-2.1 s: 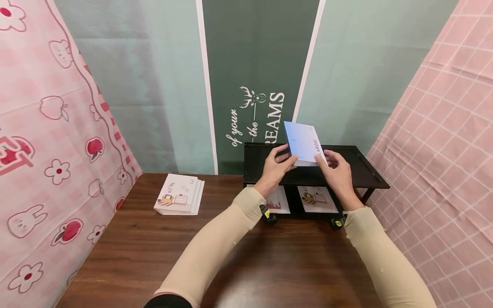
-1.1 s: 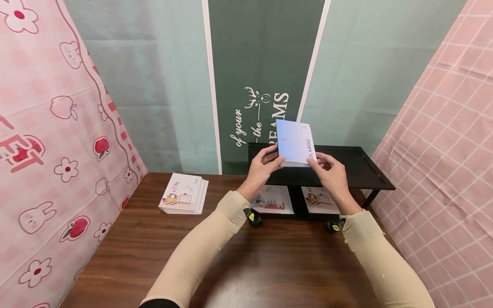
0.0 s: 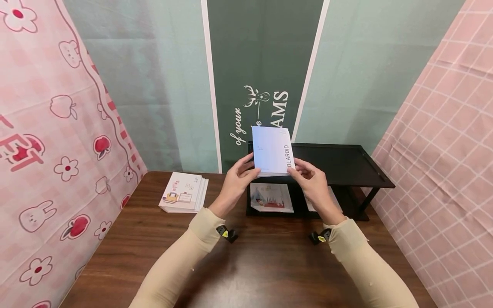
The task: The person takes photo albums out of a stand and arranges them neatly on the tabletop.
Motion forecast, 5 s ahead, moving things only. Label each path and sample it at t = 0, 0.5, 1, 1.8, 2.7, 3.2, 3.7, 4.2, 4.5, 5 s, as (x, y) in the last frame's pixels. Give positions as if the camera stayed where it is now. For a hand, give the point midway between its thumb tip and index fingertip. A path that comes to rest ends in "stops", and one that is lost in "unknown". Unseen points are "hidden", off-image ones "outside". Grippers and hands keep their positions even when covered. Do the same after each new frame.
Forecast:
blue Polaroid photo album stack: (273, 151) (261, 155) (247, 159) (232, 167) (222, 176) (222, 180) (222, 184) (223, 188) (223, 190) (222, 192)
left hand: (260, 162) (247, 166) (233, 172) (217, 181) (208, 189) (208, 191) (209, 193) (211, 195) (212, 197) (211, 199)
right hand: (297, 165) (285, 169) (273, 176) (255, 186) (245, 194) (242, 196) (241, 199) (242, 203) stops

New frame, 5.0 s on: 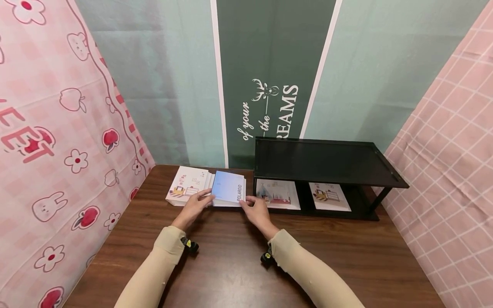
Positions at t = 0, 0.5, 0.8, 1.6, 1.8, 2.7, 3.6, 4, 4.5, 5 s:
left hand: (217, 195) (216, 196) (216, 196) (215, 196) (215, 196) (211, 198) (219, 195) (232, 199) (245, 202) (254, 201)
right hand: (246, 202) (245, 203) (245, 203) (244, 204) (243, 205) (244, 206) (254, 208) (261, 208) (272, 208) (286, 207)

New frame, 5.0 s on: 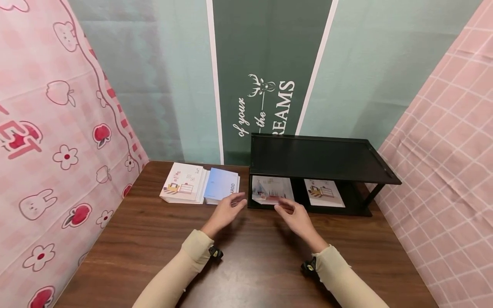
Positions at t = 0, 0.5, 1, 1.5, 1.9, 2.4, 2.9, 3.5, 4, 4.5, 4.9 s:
left hand: (250, 198) (253, 198) (255, 197) (255, 197) (254, 198) (256, 200) (260, 203) (262, 200) stops
right hand: (282, 204) (294, 205) stops

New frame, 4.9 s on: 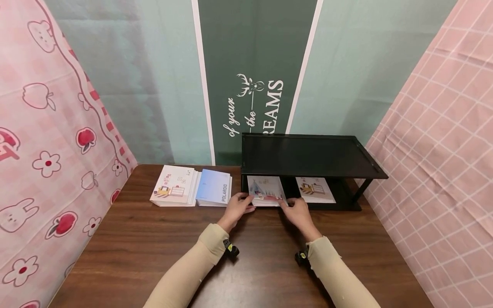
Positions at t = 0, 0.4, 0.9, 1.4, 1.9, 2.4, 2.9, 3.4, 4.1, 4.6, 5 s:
white photo album stack with blue tent illustration: (267, 191) (266, 190) (265, 192) (264, 195) (264, 199) (264, 203) (262, 208) (261, 214) (258, 219) (250, 220) (244, 220)
left hand: (255, 197) (256, 197) (253, 198) (252, 202) (252, 209) (250, 214) (248, 222) (246, 227) (241, 232) (234, 233) (227, 234)
right hand: (290, 203) (291, 203) (288, 202) (287, 208) (287, 214) (287, 221) (286, 227) (285, 234) (282, 241) (276, 242) (270, 244)

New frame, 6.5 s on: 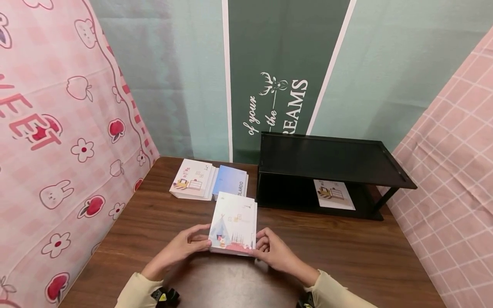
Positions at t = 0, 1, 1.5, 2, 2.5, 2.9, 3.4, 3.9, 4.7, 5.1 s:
white photo album stack with blue tent illustration: (233, 224) (225, 226) stops
left hand: (214, 237) (207, 239) (206, 240) (206, 241) (204, 239) (201, 229) (203, 218) (222, 212) (257, 211) (273, 210)
right hand: (258, 249) (248, 252) (247, 253) (248, 253) (249, 254) (252, 251) (262, 242) (273, 235) (295, 226) (308, 221)

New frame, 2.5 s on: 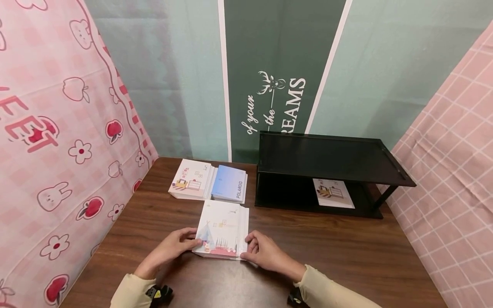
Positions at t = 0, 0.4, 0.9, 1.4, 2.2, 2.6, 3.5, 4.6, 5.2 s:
left hand: (203, 240) (200, 229) (202, 218) (221, 212) (255, 211) (272, 210) (299, 203) (319, 199) (322, 198)
right hand: (248, 253) (251, 250) (261, 242) (272, 234) (294, 225) (307, 220) (334, 214) (357, 207) (360, 203)

